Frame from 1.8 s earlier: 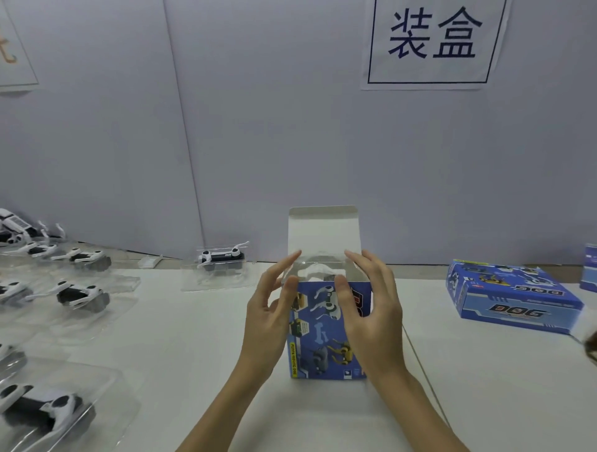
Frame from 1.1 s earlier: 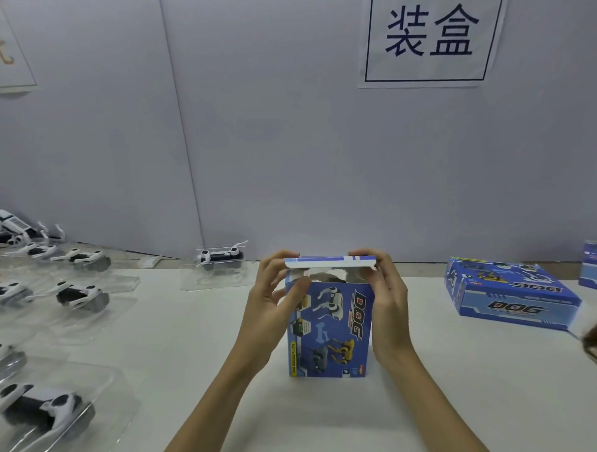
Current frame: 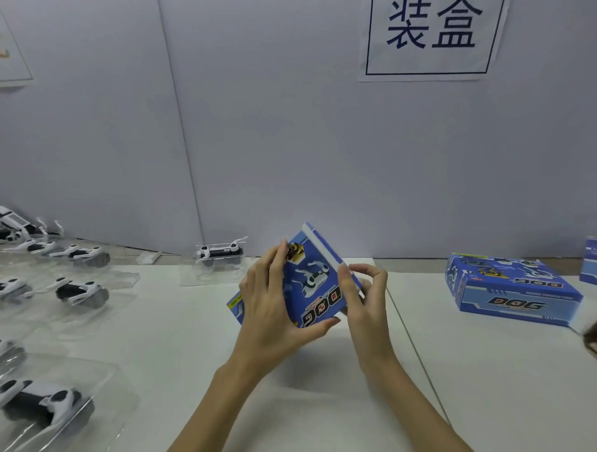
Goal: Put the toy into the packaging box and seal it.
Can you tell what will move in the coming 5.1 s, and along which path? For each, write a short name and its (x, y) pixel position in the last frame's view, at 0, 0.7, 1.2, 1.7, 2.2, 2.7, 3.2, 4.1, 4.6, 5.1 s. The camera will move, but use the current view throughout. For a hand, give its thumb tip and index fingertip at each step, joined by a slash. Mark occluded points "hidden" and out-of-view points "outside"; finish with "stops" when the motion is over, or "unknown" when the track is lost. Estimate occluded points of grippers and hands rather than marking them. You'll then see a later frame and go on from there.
blue DOG toy box: (297, 284) (285, 302) (285, 303) (283, 299) (288, 307) (282, 308) (284, 307) (288, 305) (297, 278) (325, 284)
left hand: (337, 313)/(285, 245) (324, 339)/(305, 260) (325, 341)/(319, 268) (326, 337)/(324, 274) (336, 314)/(300, 248) (333, 316)/(296, 254) (324, 313)/(295, 247) (323, 311)/(280, 240) (269, 275)/(262, 270) (300, 289)/(294, 274)
right hand: (341, 273)/(348, 267) (337, 281)/(335, 252) (339, 281)/(336, 254) (336, 283)/(329, 254) (348, 273)/(337, 248) (336, 273)/(326, 247) (316, 288)/(319, 252) (316, 281)/(317, 251) (340, 282)/(353, 244) (354, 270)/(370, 260)

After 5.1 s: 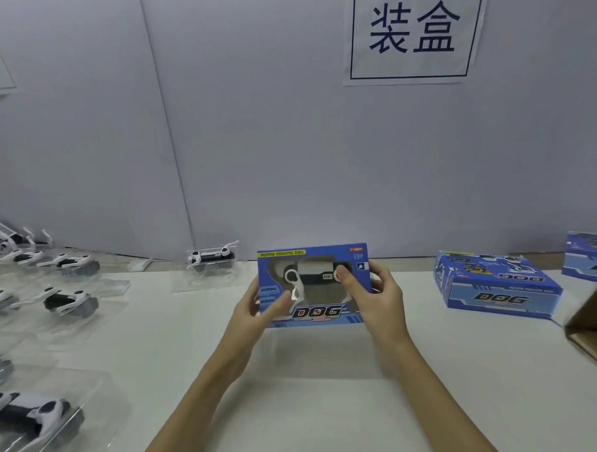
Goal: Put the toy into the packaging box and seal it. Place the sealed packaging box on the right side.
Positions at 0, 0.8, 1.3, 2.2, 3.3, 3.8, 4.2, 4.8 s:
blue DOG toy box: (314, 285) (398, 217) hidden hidden hidden hidden hidden hidden
blue DOG toy box: (497, 284) (497, 284) (497, 284) (374, 262) (316, 306) (320, 322) (327, 323) (319, 326)
left hand: (289, 291)/(284, 276) (247, 282)/(259, 285) (279, 303)/(289, 315) (276, 302)/(280, 304) (315, 316)/(259, 248) (312, 301)/(295, 265) (314, 298)/(308, 272) (310, 293)/(259, 232)
right hand: (342, 271)/(357, 261) (427, 235)/(426, 252) (434, 287)/(449, 273) (383, 284)/(393, 255) (318, 283)/(350, 232) (345, 269)/(347, 240) (361, 262)/(362, 239) (355, 264)/(342, 250)

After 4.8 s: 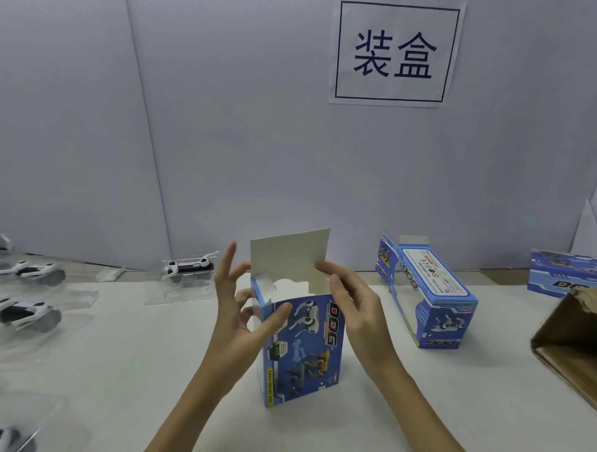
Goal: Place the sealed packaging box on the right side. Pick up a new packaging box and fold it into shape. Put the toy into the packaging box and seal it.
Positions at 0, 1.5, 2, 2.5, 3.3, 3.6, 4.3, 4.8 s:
blue DOG toy box: (298, 343) hidden (226, 310) (211, 309) (205, 305) (211, 308) (244, 318) (254, 312)
toy robot dog in clear plastic tray: (7, 438) (7, 438) (13, 430) (276, 262) (296, 327) (308, 323) (306, 339) (292, 321)

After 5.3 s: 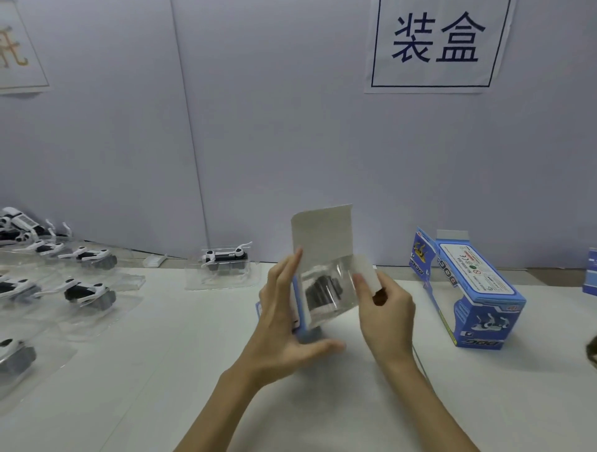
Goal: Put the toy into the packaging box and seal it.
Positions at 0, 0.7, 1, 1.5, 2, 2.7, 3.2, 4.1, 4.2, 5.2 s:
blue DOG toy box: (308, 294) (328, 334) (330, 335) (328, 327) (320, 293) (278, 300) (275, 301) (279, 302) (279, 304) (279, 308)
toy robot dog in clear plastic tray: (324, 292) (325, 281) (326, 280) hidden hidden hidden hidden hidden hidden hidden
left hand: (341, 330)/(297, 250) (320, 297)/(309, 272) (317, 288)/(311, 282) (327, 299)/(306, 264) (312, 289)/(284, 254) (326, 330)/(297, 257) (326, 330)/(318, 274) (336, 333)/(326, 273) (335, 335)/(325, 276) (334, 341)/(325, 274)
right hand: (356, 273)/(364, 297) (367, 268)/(347, 270) (366, 271)/(375, 239) (376, 265)/(355, 269) (345, 276)/(363, 271) (330, 287)/(331, 257) (325, 294)/(326, 260) (336, 285)/(331, 266) stops

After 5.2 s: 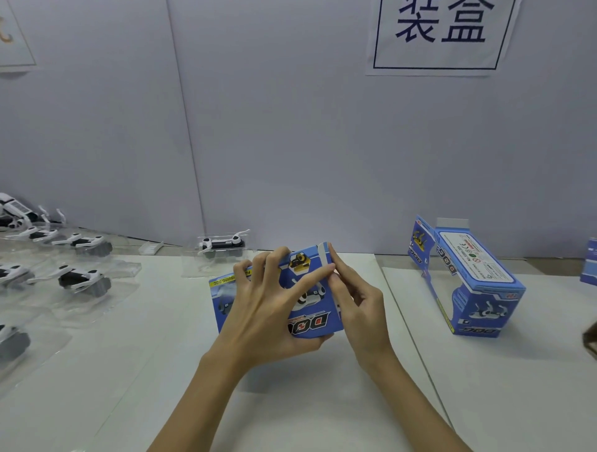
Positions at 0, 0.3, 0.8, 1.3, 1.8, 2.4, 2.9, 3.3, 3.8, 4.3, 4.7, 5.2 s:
blue DOG toy box: (276, 294) (277, 296) (276, 297) (273, 294) (269, 292) (262, 289) (267, 285) (259, 285) (301, 301) (292, 277) (320, 284) (296, 289)
toy robot dog in clear plastic tray: hidden hidden hidden hidden hidden hidden hidden hidden hidden hidden (320, 274) (299, 282)
left hand: (331, 328)/(323, 260) (331, 330)/(321, 267) (333, 331)/(322, 267) (331, 328)/(318, 262) (323, 318)/(310, 249) (318, 308)/(300, 255) (321, 307)/(300, 242) (315, 308)/(291, 246) (306, 314)/(281, 268) (247, 252)/(256, 267) (306, 287)/(289, 262) (272, 272)/(264, 262)
right hand: (333, 274)/(331, 249) (333, 274)/(330, 250) (333, 276)/(332, 253) (328, 279)/(326, 249) (303, 289)/(316, 245) (306, 289)/(318, 251) (301, 295)/(319, 257) (296, 290)/(308, 248) (339, 277)/(343, 262) (309, 291)/(333, 248) (363, 264)/(356, 267) (345, 271)/(351, 287)

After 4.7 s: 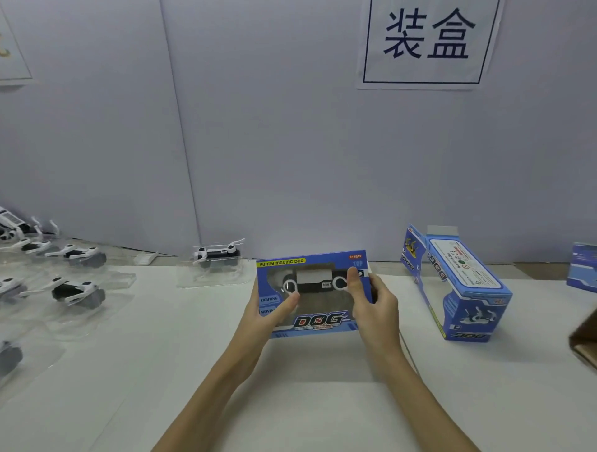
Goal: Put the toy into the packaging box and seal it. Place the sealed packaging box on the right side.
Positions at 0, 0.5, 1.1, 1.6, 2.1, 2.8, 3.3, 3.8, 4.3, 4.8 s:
blue DOG toy box: (314, 293) (290, 297) outside hidden hidden hidden hidden hidden hidden hidden
blue DOG toy box: (458, 284) (458, 284) (458, 284) (451, 271) (322, 289) (307, 331) (309, 347) (307, 339) (309, 341) (313, 354)
toy robot dog in clear plastic tray: (314, 282) (293, 291) hidden hidden hidden hidden hidden hidden hidden hidden
left hand: (300, 296)/(284, 271) (267, 281)/(259, 271) (269, 288)/(277, 299) (294, 332)/(294, 318) (273, 279)/(264, 271) (283, 286)/(288, 278) (289, 296)/(300, 301) (281, 256)/(310, 289) (278, 286)/(298, 291) (288, 301)/(285, 287)
right hand: (355, 272)/(349, 275) (338, 280)/(345, 295) (442, 252)/(439, 250) (445, 281)/(468, 263) (357, 284)/(359, 267) (317, 300)/(325, 265) (323, 292)/(322, 291) (327, 295)/(315, 318) (325, 285)/(326, 280) (330, 294)/(332, 306)

